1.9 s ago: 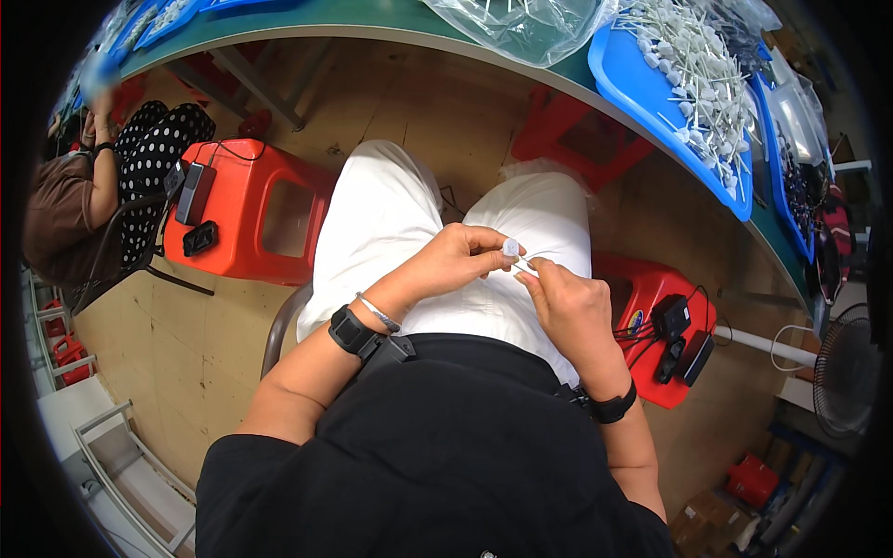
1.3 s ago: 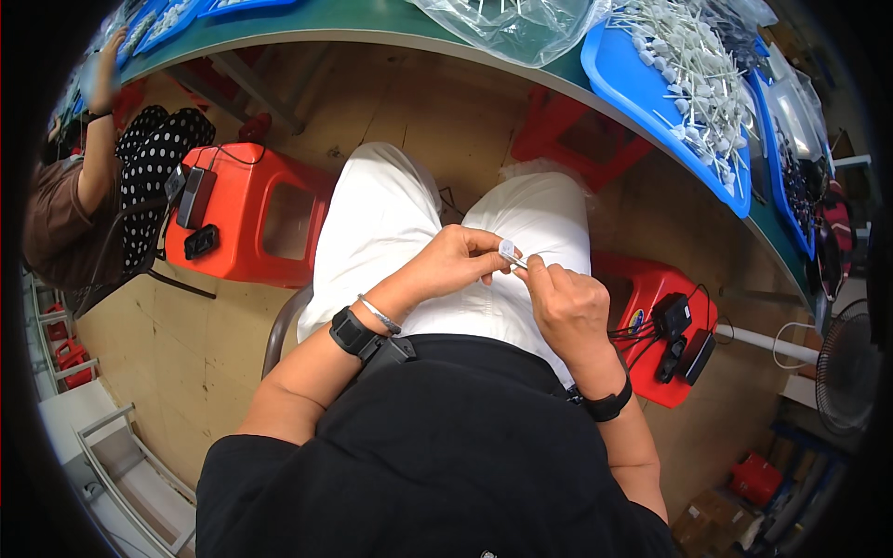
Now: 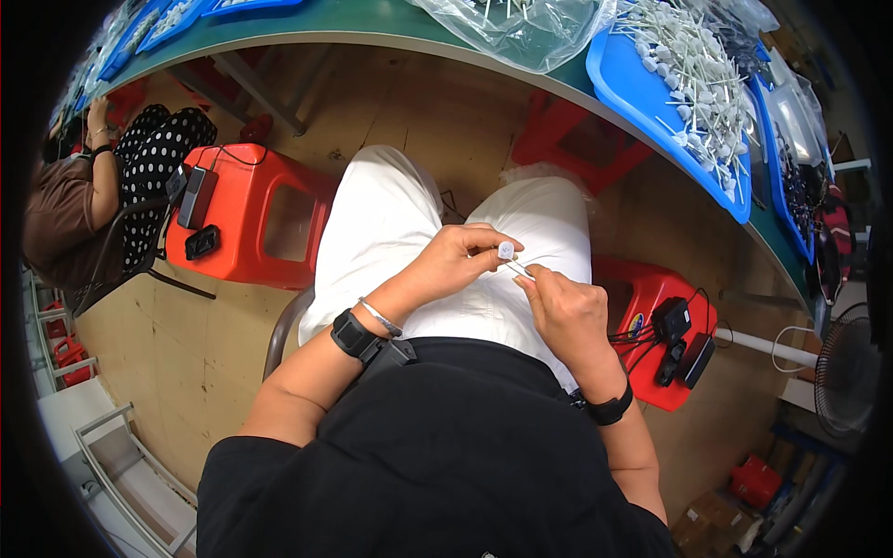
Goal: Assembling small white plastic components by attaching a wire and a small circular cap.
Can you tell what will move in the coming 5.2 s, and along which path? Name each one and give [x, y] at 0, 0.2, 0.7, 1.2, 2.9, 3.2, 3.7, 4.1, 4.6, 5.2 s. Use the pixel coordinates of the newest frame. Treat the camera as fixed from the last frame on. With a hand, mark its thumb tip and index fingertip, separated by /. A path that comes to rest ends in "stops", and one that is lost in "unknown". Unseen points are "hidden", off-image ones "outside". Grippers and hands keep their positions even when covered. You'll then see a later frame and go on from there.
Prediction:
right hand: [522, 282]/[533, 274] [520, 280]/[534, 278] [519, 279]/[526, 275] [524, 275]/[509, 294] [521, 281]/[509, 296] [516, 283]/[520, 275] [520, 280]/[529, 274] stops

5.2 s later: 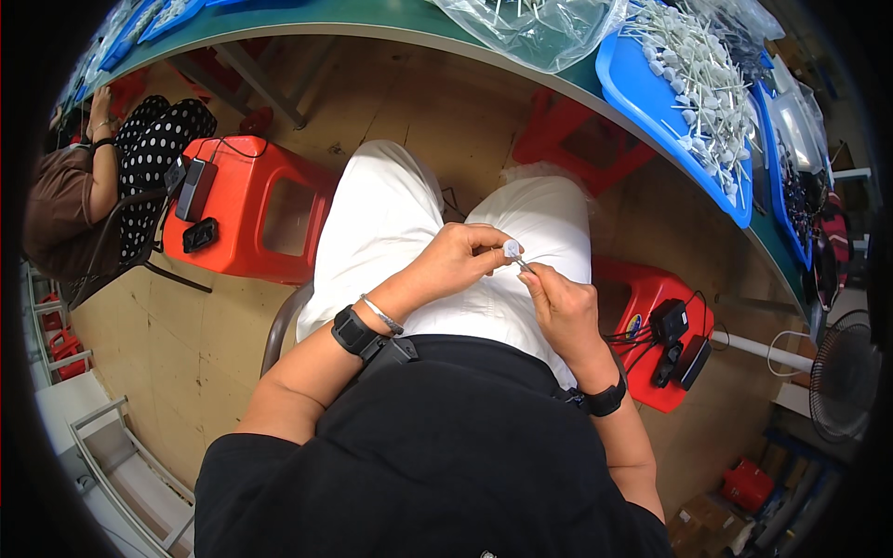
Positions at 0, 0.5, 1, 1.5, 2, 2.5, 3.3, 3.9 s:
right hand: [525, 276]/[530, 269] [521, 277]/[529, 272] [522, 279]/[525, 276] [518, 281]/[518, 287] [519, 280]/[524, 281] [518, 279]/[517, 284] [528, 281]/[544, 281] [525, 280]/[538, 270]

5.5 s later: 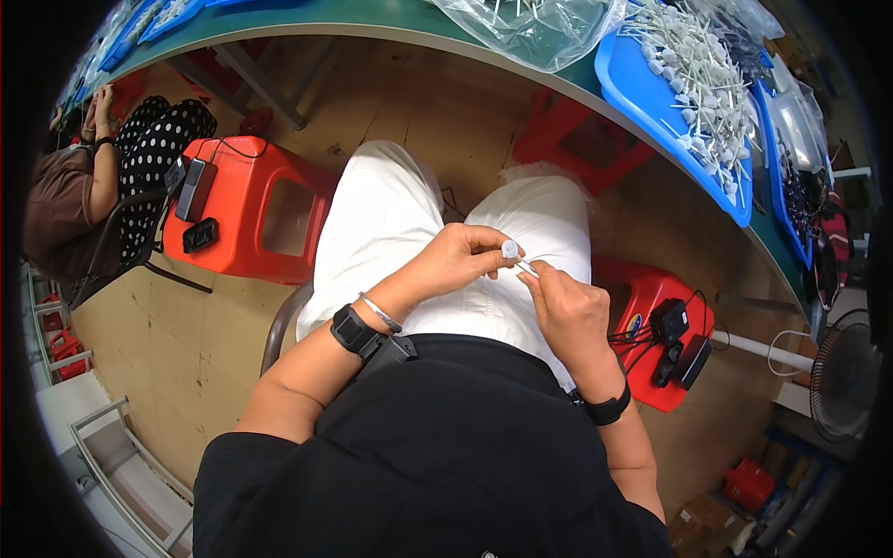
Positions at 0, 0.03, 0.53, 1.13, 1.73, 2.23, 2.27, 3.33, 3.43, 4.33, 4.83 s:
right hand: [527, 278]/[538, 268] [527, 278]/[538, 268] [527, 277]/[539, 267] [522, 279]/[534, 278] [524, 278]/[517, 292] [523, 279]/[510, 298] [522, 280]/[511, 295] [526, 280]/[541, 264] [527, 280]/[540, 264] [526, 281]/[537, 263] [520, 283]/[530, 279]

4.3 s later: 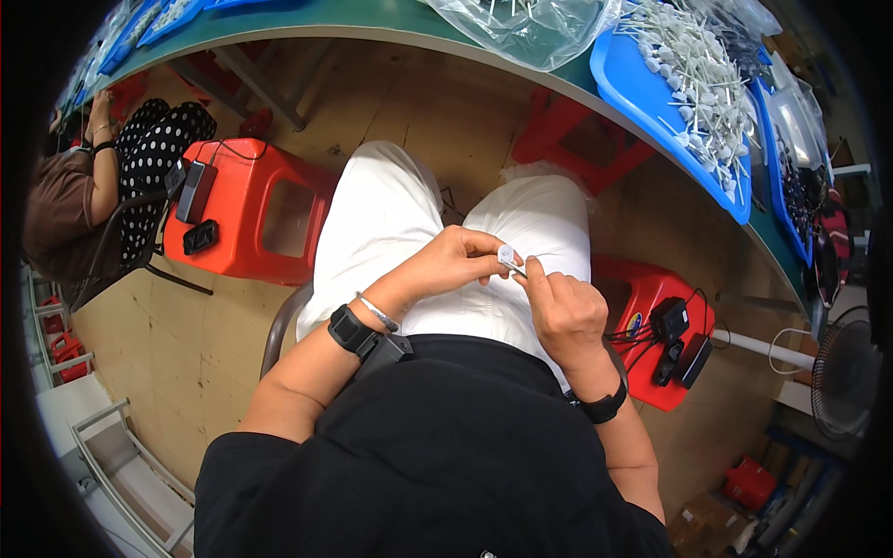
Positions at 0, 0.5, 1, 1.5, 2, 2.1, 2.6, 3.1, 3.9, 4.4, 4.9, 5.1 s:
right hand: [524, 280]/[536, 262] [519, 282]/[529, 278] [521, 279]/[514, 294] [522, 276]/[506, 301] [524, 273]/[506, 298] [523, 274]/[507, 302] [523, 276]/[512, 308] [521, 279]/[514, 310] [521, 281]/[514, 312] [523, 283]/[518, 310] [520, 281]/[532, 277] [523, 280]/[536, 274]

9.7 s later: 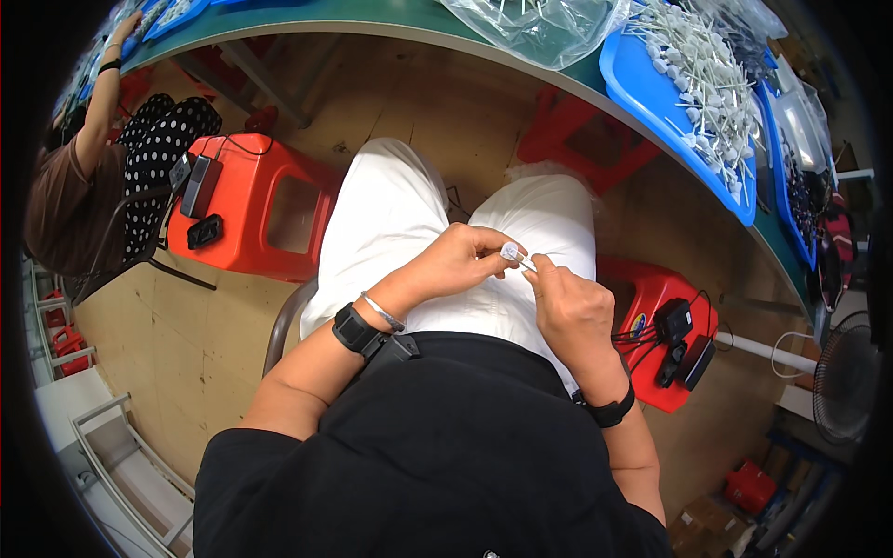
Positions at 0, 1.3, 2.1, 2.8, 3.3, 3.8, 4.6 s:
white plastic stem with round cap: [509, 251] [504, 247] outside hidden hidden hidden hidden
left hand: [514, 260]/[524, 255] [512, 247]/[517, 247] outside [671, 136]/[675, 132] [657, 129]/[668, 131] [654, 124]/[653, 124] [720, 141]/[702, 130]

